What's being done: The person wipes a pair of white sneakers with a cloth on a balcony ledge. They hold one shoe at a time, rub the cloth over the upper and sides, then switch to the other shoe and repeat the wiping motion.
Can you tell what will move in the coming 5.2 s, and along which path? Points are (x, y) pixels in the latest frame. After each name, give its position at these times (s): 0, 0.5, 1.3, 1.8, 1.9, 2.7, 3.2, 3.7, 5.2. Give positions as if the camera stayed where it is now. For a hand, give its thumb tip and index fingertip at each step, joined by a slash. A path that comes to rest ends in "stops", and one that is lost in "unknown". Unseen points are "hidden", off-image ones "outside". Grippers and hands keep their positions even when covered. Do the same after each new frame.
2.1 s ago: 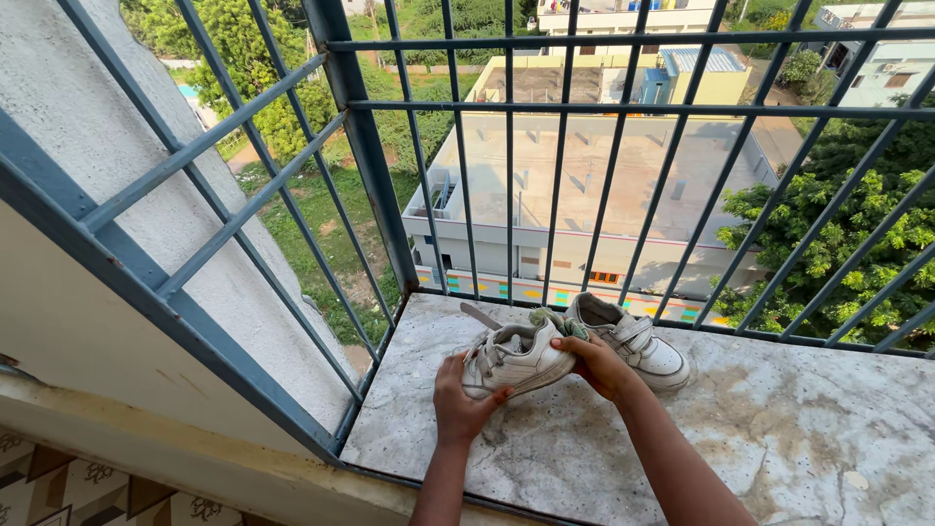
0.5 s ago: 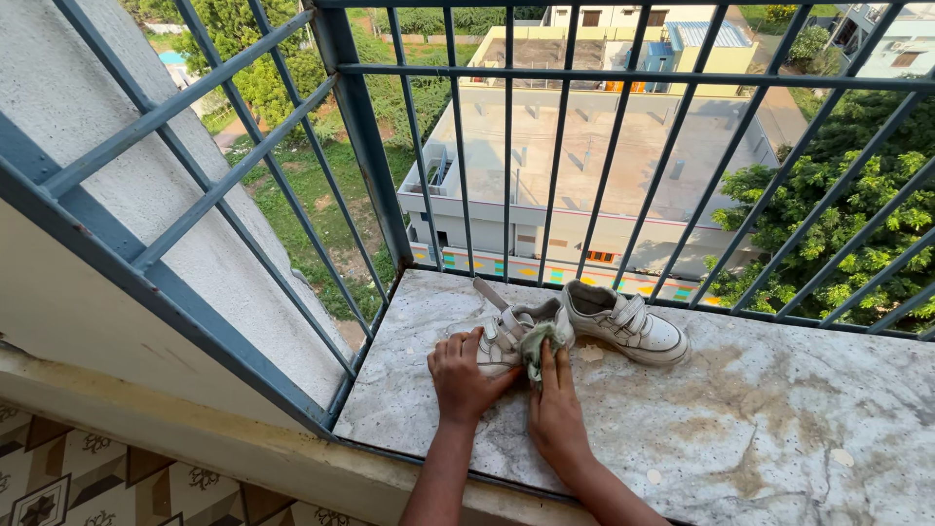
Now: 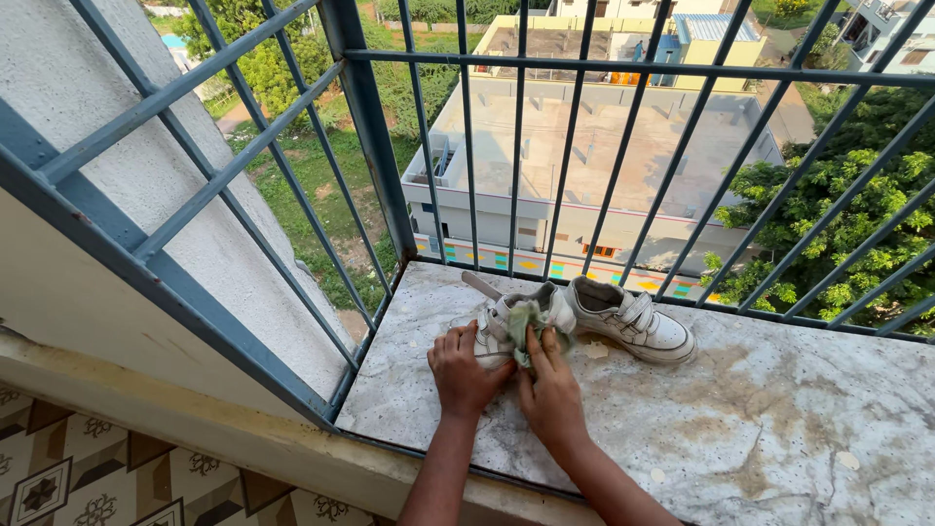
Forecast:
white velcro sneaker: (517, 324) (520, 331) (524, 336) (513, 329) (510, 332) (486, 330) (487, 332) (482, 326) (472, 345)
pale green cloth: (524, 324) (549, 358) (548, 356) (528, 337) (532, 325) (507, 351) (522, 325) (520, 331) (484, 303)
left hand: (515, 360)/(473, 323) (521, 363)/(476, 323) (519, 367)/(478, 325) (517, 365)/(477, 324) (519, 364)/(477, 326) (494, 358)/(463, 308) (522, 364)/(458, 302) (504, 344)/(457, 302) (442, 346)/(450, 315)
right hand: (524, 369)/(531, 325) (560, 372)/(554, 351) (569, 395)/(547, 348) (541, 362)/(532, 327) (533, 347)/(537, 315) (508, 358)/(521, 355) (511, 339)/(523, 308) (519, 342)/(526, 321) (485, 316)/(487, 294)

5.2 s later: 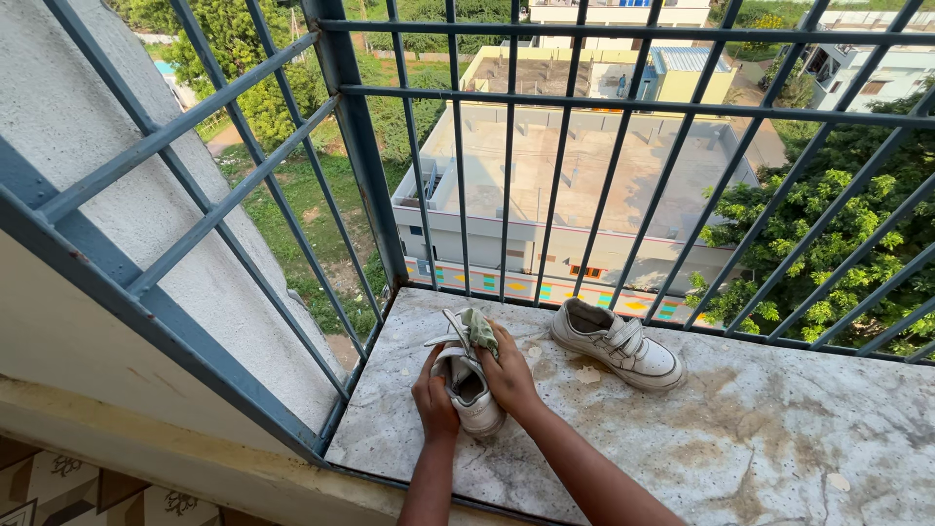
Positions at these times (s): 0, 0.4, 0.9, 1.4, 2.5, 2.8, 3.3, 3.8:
white velcro sneaker: (466, 373) (469, 369) (461, 371) (475, 358) (498, 348) (496, 356) stops
pale green cloth: (478, 330) (502, 377) (473, 361) (513, 355) (496, 369) (536, 356) (528, 367) (561, 341)
left hand: (436, 373)/(444, 342) (436, 374)/(445, 344) (428, 374)/(444, 348) (432, 362)/(430, 335) (469, 357)/(448, 348) (471, 356)/(449, 348) (470, 355)/(447, 345) (479, 363)/(448, 338)
right hand: (479, 343)/(481, 321) (499, 392)/(496, 375) (471, 379)/(477, 348) (492, 384)/(506, 345) (512, 396)/(500, 361) (543, 372)/(545, 347) (537, 369)/(539, 350) (543, 353)/(564, 322)

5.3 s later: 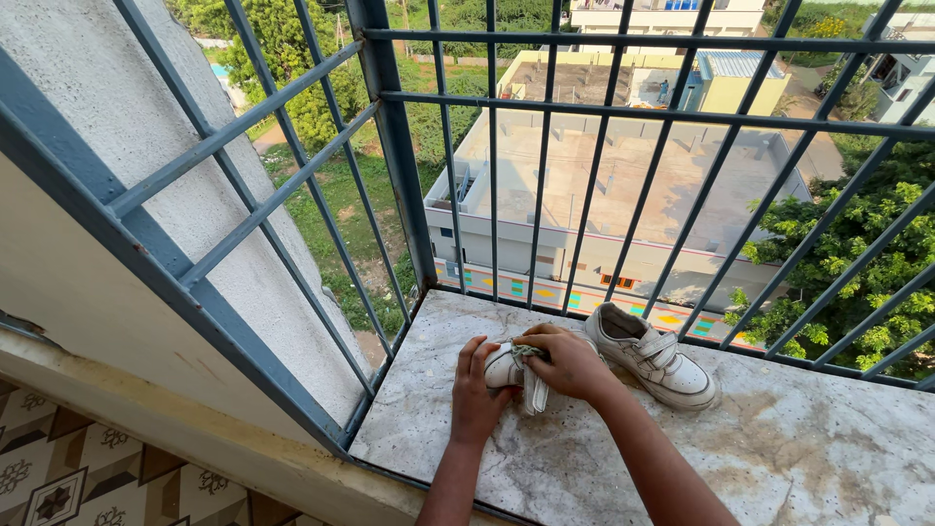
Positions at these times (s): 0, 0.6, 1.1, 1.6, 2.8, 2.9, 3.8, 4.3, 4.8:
white velcro sneaker: (523, 368) (535, 367) (536, 366) (527, 361) (530, 355) (531, 355) (531, 360) (535, 351) (535, 349)
pale green cloth: (526, 354) (555, 337) (586, 344) (571, 354) (532, 378) (516, 403) (490, 379) (508, 348) (489, 383)
left hand: (520, 386)/(495, 346) (520, 386)/(494, 345) (520, 380)/(494, 343) (497, 355)/(479, 356) (479, 354)/(477, 356) (471, 355)/(478, 353) (460, 361)/(455, 351) (505, 383)/(456, 340) (507, 378)/(433, 337)
right hand: (526, 359)/(518, 342) (557, 344)/(555, 329) (582, 347)/(586, 332) (557, 371)/(584, 343) (532, 416)/(537, 375) (522, 432)/(510, 391) (503, 420)/(496, 380) (511, 364)/(516, 333) (517, 405)/(499, 387)

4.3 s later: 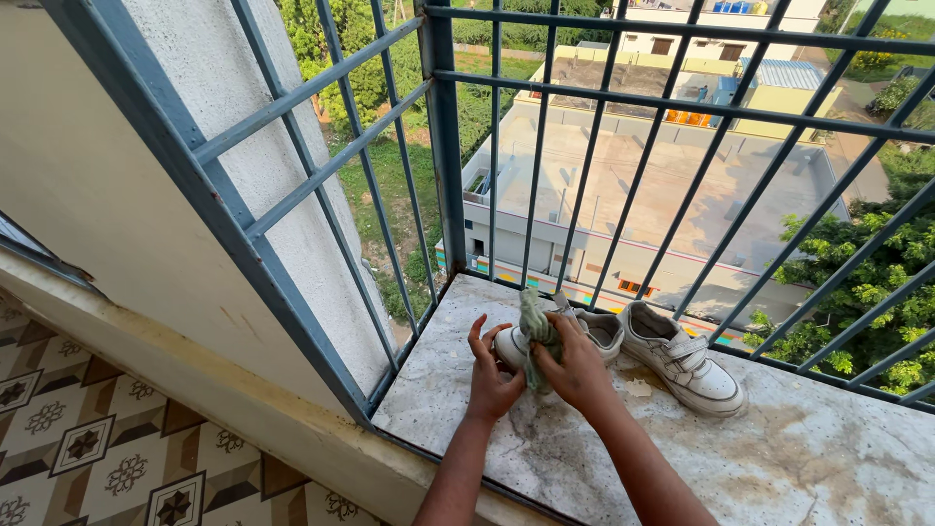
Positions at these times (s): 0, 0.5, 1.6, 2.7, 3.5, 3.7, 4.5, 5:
white velcro sneaker: (561, 336) (561, 334) (565, 344) (554, 352) (567, 354) (581, 369) (561, 346) (551, 342)
pale green cloth: (535, 330) (512, 362) (619, 357) (571, 334) (619, 331) (634, 355) (638, 345) (568, 341)
left hand: (528, 364)/(483, 317) (530, 360)/(461, 313) (548, 371)/(522, 329) (531, 362)/(520, 320) (532, 362)/(521, 319) (550, 367)/(529, 329) (547, 366)/(514, 328) (533, 352)/(505, 331)
right hand: (537, 346)/(544, 316) (538, 386)/(522, 367) (618, 363)/(636, 346) (588, 354)/(573, 343) (628, 364)/(618, 340) (649, 365)/(643, 349) (615, 353)/(632, 349) (583, 390)/(566, 350)

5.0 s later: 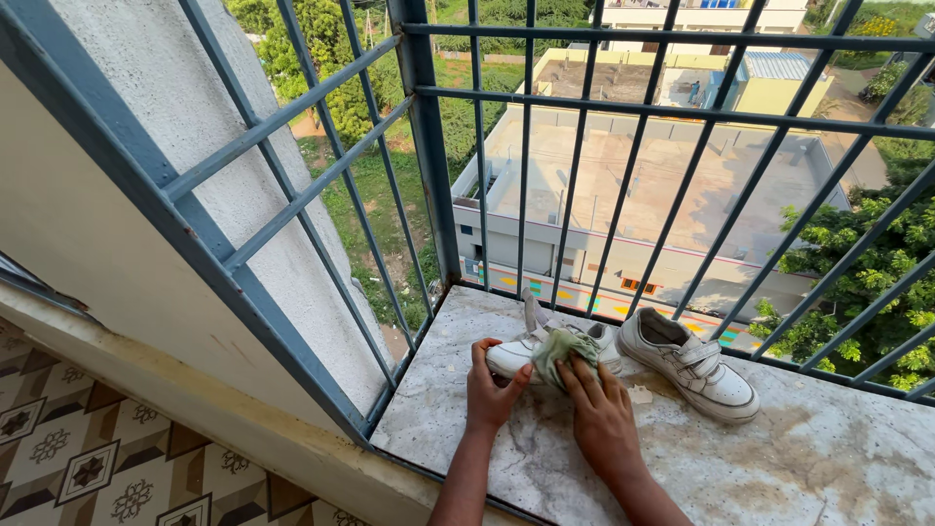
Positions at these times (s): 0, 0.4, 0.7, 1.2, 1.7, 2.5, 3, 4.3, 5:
white velcro sneaker: (546, 354) (549, 354) (552, 347) (574, 349) (572, 344) (555, 347) (553, 337) (561, 364) (545, 355)
pale green cloth: (564, 352) (599, 367) (550, 350) (522, 351) (537, 373) (558, 406) (556, 352) (563, 333) (601, 340)
left hand: (529, 365)/(500, 344) (542, 380)/(500, 341) (543, 381)/(502, 338) (538, 376)/(486, 321) (540, 386)/(472, 323) (544, 382)/(493, 320) (537, 370)/(511, 345) (530, 382)/(530, 346) (535, 366)/(506, 344)
right hand: (582, 401)/(562, 361) (595, 400)/(590, 368) (567, 390)/(561, 354) (527, 367)/(516, 345) (495, 342)/(512, 339) (585, 409)/(570, 389) (543, 388)/(532, 353) (578, 344)/(566, 332) (620, 354)/(623, 328)

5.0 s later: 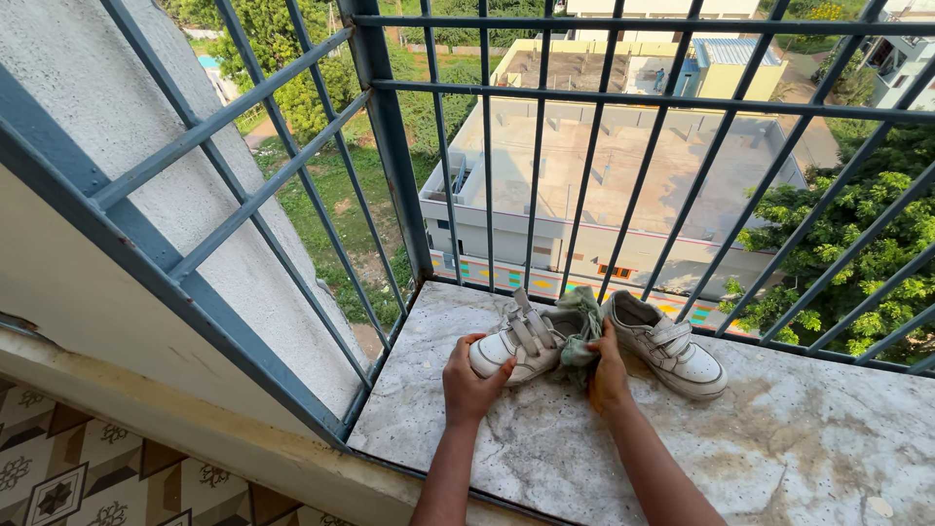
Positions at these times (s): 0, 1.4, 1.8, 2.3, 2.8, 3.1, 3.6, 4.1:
white velcro sneaker: (523, 346) (533, 337) (534, 341) (533, 365) (518, 379) (510, 377) (510, 383) (508, 390)
pale green cloth: (579, 329) (467, 348) (552, 393) (575, 382) (573, 382) (527, 367) (524, 375) (519, 344)
left hand: (514, 358)/(485, 339) (490, 354)/(443, 327) (525, 378)/(479, 325) (533, 374)/(505, 374) (480, 360)/(474, 342) (479, 358)/(482, 350) (476, 364)/(485, 355) (473, 364)/(487, 357)
right hand: (597, 342)/(599, 315) (463, 360)/(460, 342) (553, 376)/(548, 361) (578, 364)/(580, 356) (595, 357)/(589, 347) (521, 412)/(530, 374) (533, 400)/(538, 363) (529, 390)/(514, 356)

